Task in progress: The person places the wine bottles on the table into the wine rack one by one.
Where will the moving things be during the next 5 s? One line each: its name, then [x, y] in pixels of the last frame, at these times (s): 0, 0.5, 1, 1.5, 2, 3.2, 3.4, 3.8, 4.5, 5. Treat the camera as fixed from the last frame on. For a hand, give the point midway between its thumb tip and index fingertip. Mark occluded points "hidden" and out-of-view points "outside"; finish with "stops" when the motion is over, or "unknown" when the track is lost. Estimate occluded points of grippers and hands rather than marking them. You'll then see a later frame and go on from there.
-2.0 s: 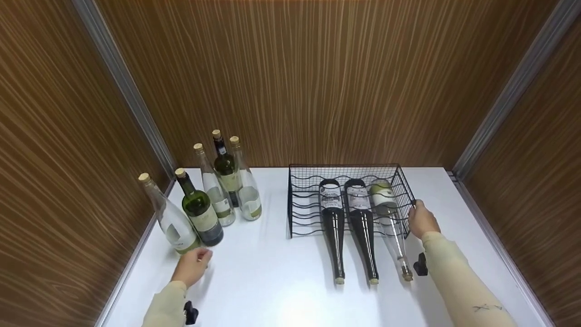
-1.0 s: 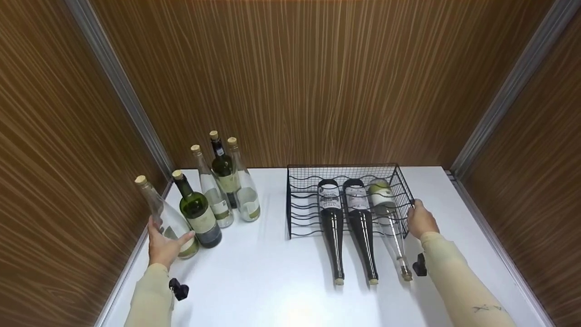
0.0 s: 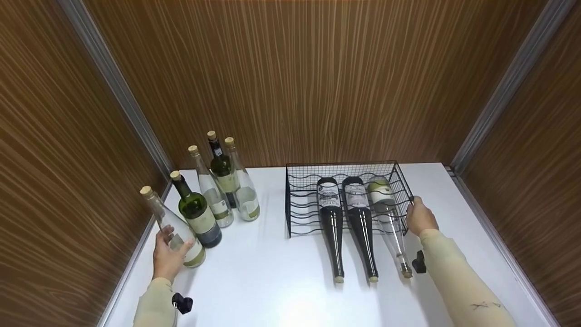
clear wine bottle with white and green label: [176, 233] [194, 240] [210, 239] [225, 238] [236, 238] [253, 237] [256, 234] [259, 232] [282, 234] [300, 255]
left hand: [187, 229] [204, 235] [219, 237] [235, 237] [248, 240] [264, 245] [266, 245] [268, 246] [276, 247] [283, 256]
right hand: [414, 200] [413, 199] [414, 200] [413, 199] [413, 199] [419, 180] [415, 177] [411, 175] [397, 173] [366, 189]

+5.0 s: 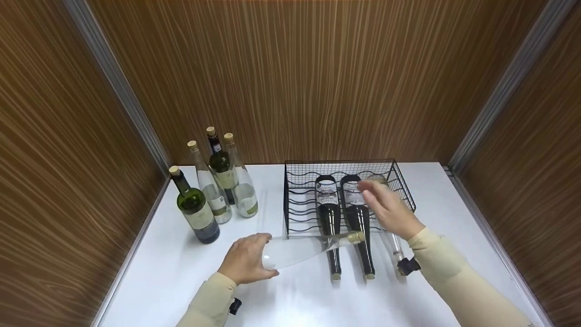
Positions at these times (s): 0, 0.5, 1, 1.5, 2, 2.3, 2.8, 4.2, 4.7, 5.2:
clear wine bottle with white and green label: [298, 252] [300, 254] [301, 260] [304, 265] [317, 259] [320, 249] [323, 242] [309, 225] [303, 220] [301, 217]
left hand: [280, 252] [285, 254] [291, 258] [294, 261] [287, 227] [289, 215] [291, 199] [292, 209] stops
right hand: [364, 186] [325, 244] [322, 262] [327, 267] [350, 264] [354, 258] [355, 255] [326, 239] [313, 233] [307, 230]

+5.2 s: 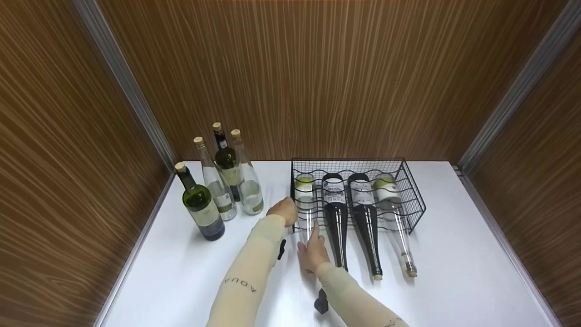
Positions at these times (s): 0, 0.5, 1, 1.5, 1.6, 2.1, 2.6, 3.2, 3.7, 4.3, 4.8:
left hand: [297, 206] [297, 205] [297, 203] [298, 203] [298, 203] [297, 202] [298, 202] [297, 203] [297, 202] [299, 202] [276, 220]
right hand: [313, 229] [312, 232] [312, 237] [315, 235] [313, 237] [312, 238] [310, 238] [310, 239] [311, 237] [316, 232] [362, 213]

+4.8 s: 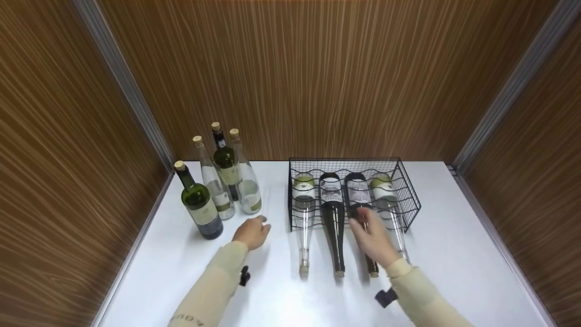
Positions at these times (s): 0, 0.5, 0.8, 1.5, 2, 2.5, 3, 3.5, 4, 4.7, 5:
green wine bottle with cream label: [200, 205] [200, 205] [200, 205] [200, 205] [200, 205] [201, 206] [206, 212] [214, 217] [224, 220] [248, 227] [250, 229]
left hand: [274, 219] [233, 233] [213, 229] [203, 187] [202, 188] [203, 189] [209, 195] [218, 200] [228, 204] [253, 211] [256, 217]
right hand: [359, 211] [419, 191] [428, 190] [419, 195] [418, 200] stops

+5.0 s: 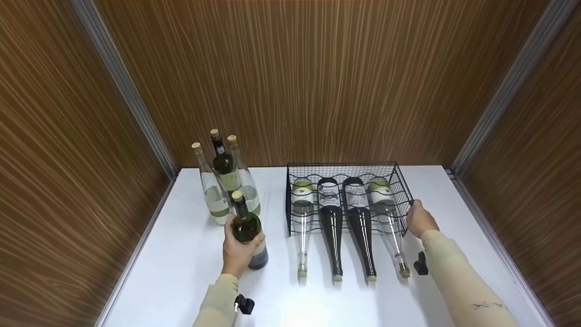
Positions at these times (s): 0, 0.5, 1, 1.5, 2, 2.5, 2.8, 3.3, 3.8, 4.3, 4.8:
green wine bottle with cream label: [249, 234] [249, 234] [251, 232] [251, 235] [249, 234] [254, 229] [256, 224] [266, 226] [279, 232] [291, 239] [297, 247]
left hand: [255, 222] [262, 239] [265, 238] [265, 241] [262, 243] [262, 243] [264, 238] [269, 237] [275, 239] [280, 239] [287, 243]
right hand: [414, 204] [414, 204] [414, 204] [414, 198] [422, 185] [417, 184] [413, 182] [402, 177] [394, 172] [366, 184] [323, 231]

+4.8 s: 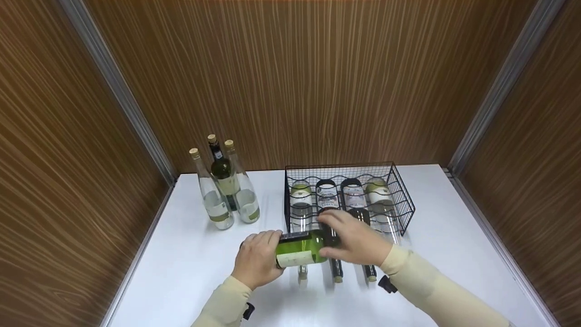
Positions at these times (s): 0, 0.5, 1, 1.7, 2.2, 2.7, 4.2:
green wine bottle with cream label: [297, 249] [302, 252] [304, 255] [305, 254] [317, 241] [332, 225] [388, 192]
left hand: [287, 246] [292, 246] [293, 248] [297, 248] [294, 236] [285, 219] [307, 201]
right hand: [322, 232] [316, 248] [316, 252] [318, 250] [329, 239] [344, 224] [398, 196]

